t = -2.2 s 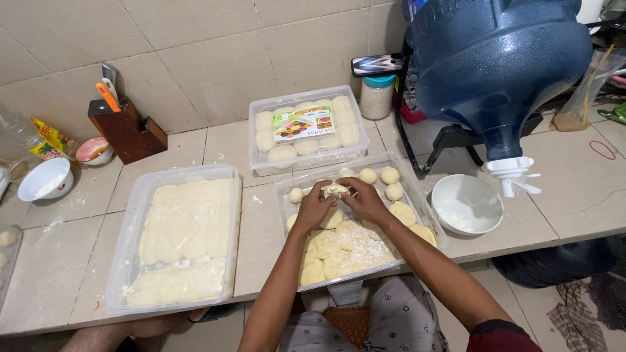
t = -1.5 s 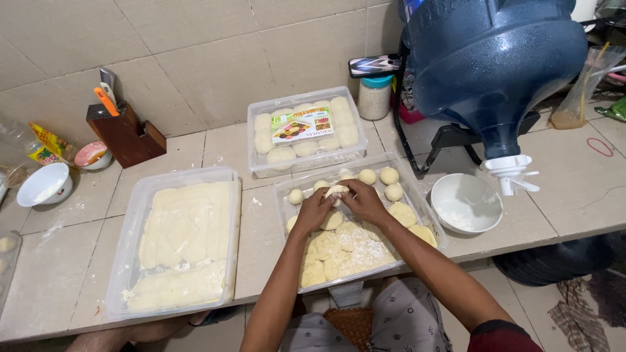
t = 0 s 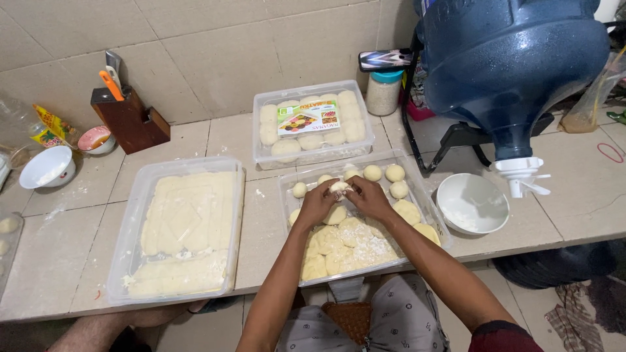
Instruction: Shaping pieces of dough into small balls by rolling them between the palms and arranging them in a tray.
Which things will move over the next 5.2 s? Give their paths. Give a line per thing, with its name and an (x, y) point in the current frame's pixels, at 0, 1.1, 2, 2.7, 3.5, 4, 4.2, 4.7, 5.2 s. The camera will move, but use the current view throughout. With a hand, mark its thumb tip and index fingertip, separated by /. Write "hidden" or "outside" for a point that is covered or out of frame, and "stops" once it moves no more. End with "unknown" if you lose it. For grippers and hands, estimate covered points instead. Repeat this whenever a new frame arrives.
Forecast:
left hand: (336, 195)/(337, 180) (335, 190)/(328, 176) (344, 208)/(344, 180) (338, 194)/(341, 185) (338, 192)/(338, 181) (331, 188)/(331, 179) (331, 187)/(334, 182) (336, 191)/(337, 185) (335, 189)/(336, 179)

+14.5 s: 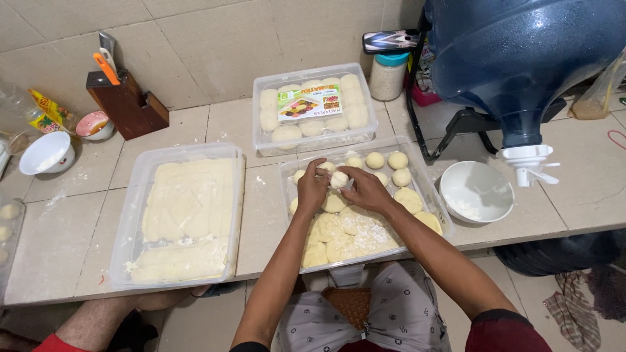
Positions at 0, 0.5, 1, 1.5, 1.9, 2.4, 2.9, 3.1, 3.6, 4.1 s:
left hand: (326, 176)/(324, 161) (342, 181)/(337, 164) (346, 182)/(339, 169) (345, 182)/(340, 165) (342, 182)/(335, 164) (334, 185)/(336, 159) (343, 177)/(340, 165) (341, 177)/(339, 170) (344, 179)/(341, 167) (339, 177)/(342, 165)

